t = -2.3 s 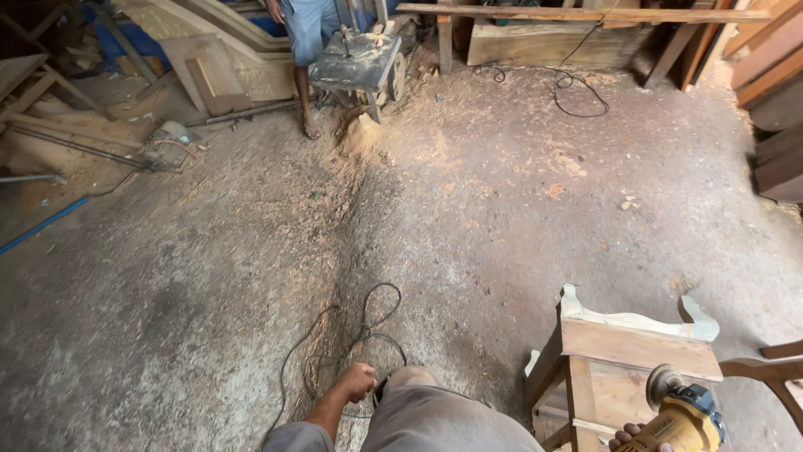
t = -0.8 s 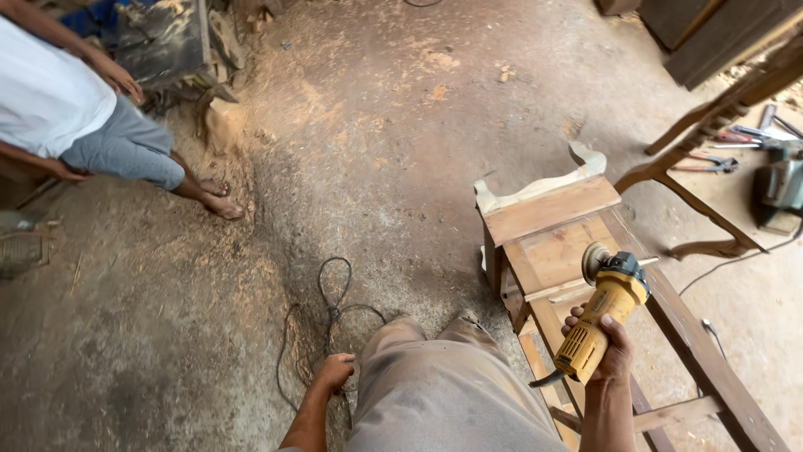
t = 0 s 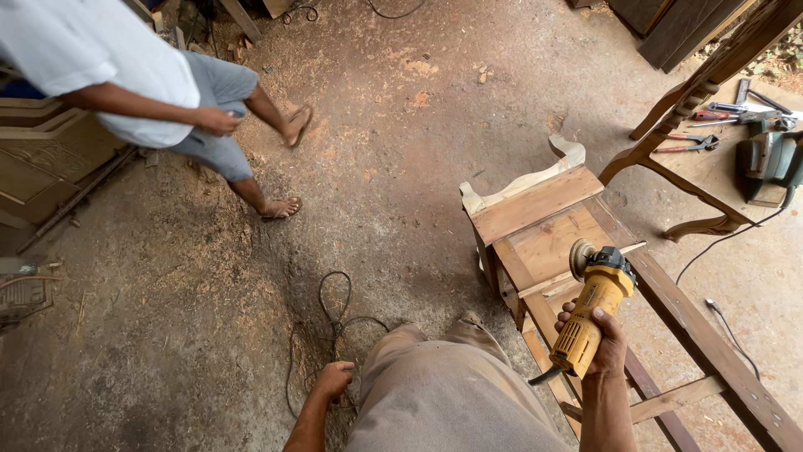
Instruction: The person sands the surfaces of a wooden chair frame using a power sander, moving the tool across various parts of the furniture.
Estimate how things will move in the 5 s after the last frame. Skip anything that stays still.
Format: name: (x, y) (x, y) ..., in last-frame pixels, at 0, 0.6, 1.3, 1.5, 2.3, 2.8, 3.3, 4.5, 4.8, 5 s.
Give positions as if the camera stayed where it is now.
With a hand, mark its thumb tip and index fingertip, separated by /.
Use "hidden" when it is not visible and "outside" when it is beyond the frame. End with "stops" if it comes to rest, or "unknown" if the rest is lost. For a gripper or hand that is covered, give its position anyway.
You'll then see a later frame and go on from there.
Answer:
yellow corded disc sander: (595, 303) (593, 295) (584, 289) (583, 288) (581, 293) (575, 325) (565, 424) outside outside outside
left hand: (352, 376)/(354, 365) (352, 376)/(357, 362) (352, 373)/(355, 360) (350, 373)/(354, 359) (352, 375)/(357, 362) (340, 331)/(344, 332) (314, 319)/(311, 323) (442, 329)/(449, 323) (510, 330)/(534, 313) (536, 342)/(563, 331)
right hand: (594, 314)/(581, 296) (592, 306)/(577, 291) (582, 300)/(566, 289) (581, 300)/(566, 289) (580, 303)/(564, 291) (569, 333)/(563, 316) (554, 431)/(560, 408) outside outside outside

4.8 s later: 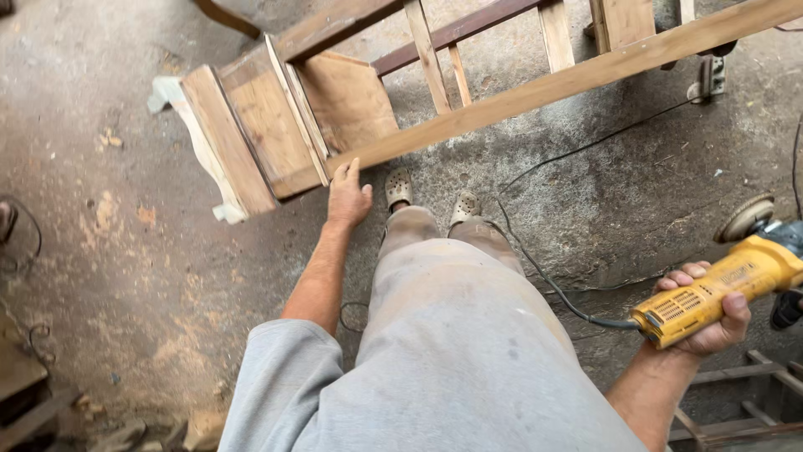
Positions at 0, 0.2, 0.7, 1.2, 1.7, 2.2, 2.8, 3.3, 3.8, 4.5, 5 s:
yellow corded disc sander: (734, 276) (709, 291) (666, 283) (675, 279) (741, 342) (802, 389) outside outside outside outside outside
left hand: (367, 187)/(352, 159) (377, 165)/(367, 135) (364, 159)/(363, 146) (357, 155)/(352, 151) (509, 172)/(503, 156) (734, 262)/(742, 256) outside outside outside outside outside
right hand: (729, 299)/(705, 273) (707, 312)/(683, 289) (681, 297)/(662, 274) (687, 287)/(667, 262) (766, 346)/(739, 321) outside/(801, 371) outside outside outside outside outside

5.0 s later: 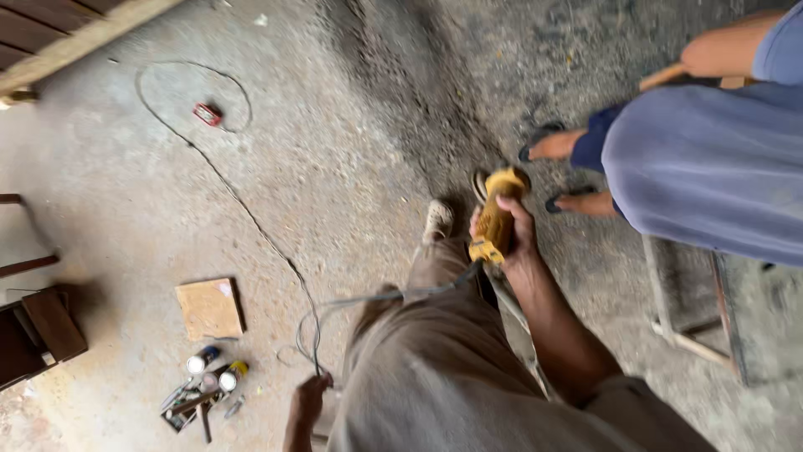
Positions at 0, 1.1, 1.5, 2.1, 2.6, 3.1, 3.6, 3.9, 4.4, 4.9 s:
yellow corded disc sander: (498, 210) (399, 107) (396, 144) (422, 129) (415, 140) (395, 150) (383, 157) (383, 153) (366, 146) (353, 149)
left hand: (330, 372)/(330, 381) (305, 164)/(310, 163) (325, 119)/(334, 113) (357, 120)/(377, 109) (369, 128)/(382, 120) (346, 136)/(372, 135) (331, 140)/(355, 135) (330, 144)/(348, 132) (316, 143)/(326, 128) (300, 154)/(317, 140)
right hand: (502, 197)/(486, 194) (419, 146)/(405, 136) (424, 173)/(401, 157) (435, 157)/(414, 151) (416, 122)/(407, 151) (397, 132)/(396, 157) (386, 136)/(381, 166) (388, 133)/(383, 163) (381, 124)/(375, 159) (364, 124)/(368, 163)

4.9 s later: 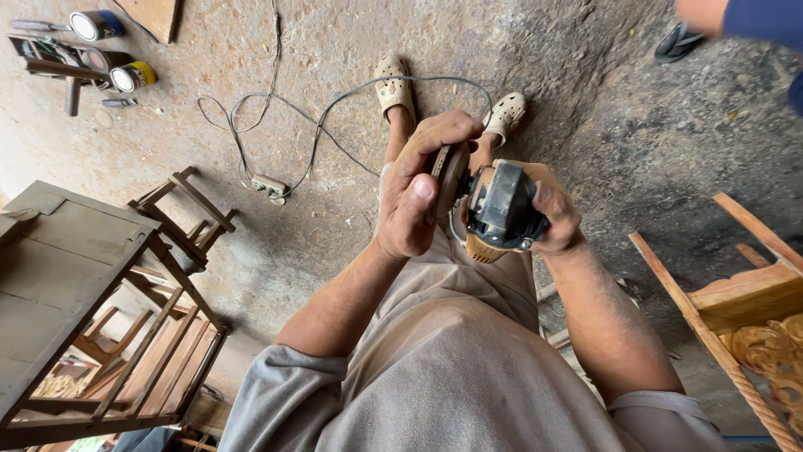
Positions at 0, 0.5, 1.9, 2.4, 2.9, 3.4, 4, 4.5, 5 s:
yellow corded disc sander: (497, 213) (350, 274) outside outside outside outside outside outside outside
left hand: (429, 185)/(467, 137) (227, 260)/(284, 186) outside outside outside outside outside outside outside
right hand: (546, 189)/(486, 198) (393, 242)/(358, 224) outside outside outside outside outside outside outside

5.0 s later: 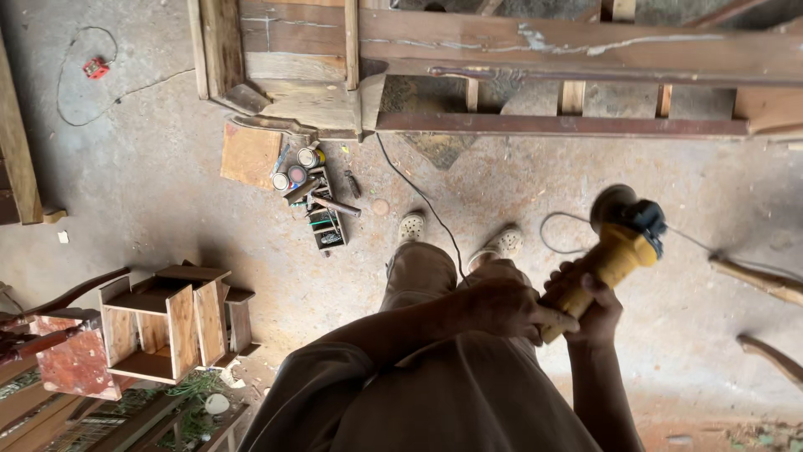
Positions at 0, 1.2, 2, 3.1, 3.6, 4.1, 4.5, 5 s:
yellow corded disc sander: (610, 261) (470, 165) (539, 164) (752, 160) outside outside outside outside
left hand: (542, 342)/(579, 324) (257, 110)/(234, 75) (451, 107)/(443, 17) (604, 126)/(614, 37) (691, 86)/(697, 36) (718, 83)/(716, 37) (672, 137)/(733, 74) (566, 177)/(552, 133)
right hand: (588, 281)/(576, 263) (435, 213)/(453, 175) (506, 213)/(520, 167) (723, 207)/(732, 168) outside outside outside outside

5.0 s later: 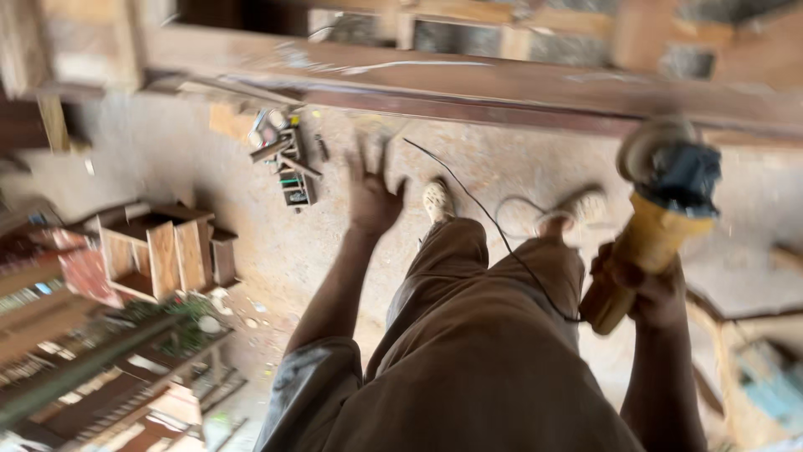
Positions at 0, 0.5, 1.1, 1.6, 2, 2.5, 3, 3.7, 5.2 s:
yellow corded disc sander: (655, 230) (444, 225) (366, 191) (368, 186) (421, 201) (368, 187) (491, 205) (642, 225) (301, 197)
left hand: (410, 181)/(389, 140) (400, 262)/(420, 234) (354, 211)/(388, 207) (358, 207)/(390, 208) (405, 219)/(433, 222) (358, 208)/(390, 212) (480, 228)/(490, 239) (629, 248)/(627, 256) (291, 205)/(317, 211)
right hand: (620, 276)/(613, 253) (426, 265)/(429, 244) (361, 233)/(365, 189) (364, 233)/(362, 187) (406, 243)/(410, 204) (365, 235)/(363, 193) (464, 252)/(466, 221) (619, 270)/(610, 242) (300, 226)/(301, 216)

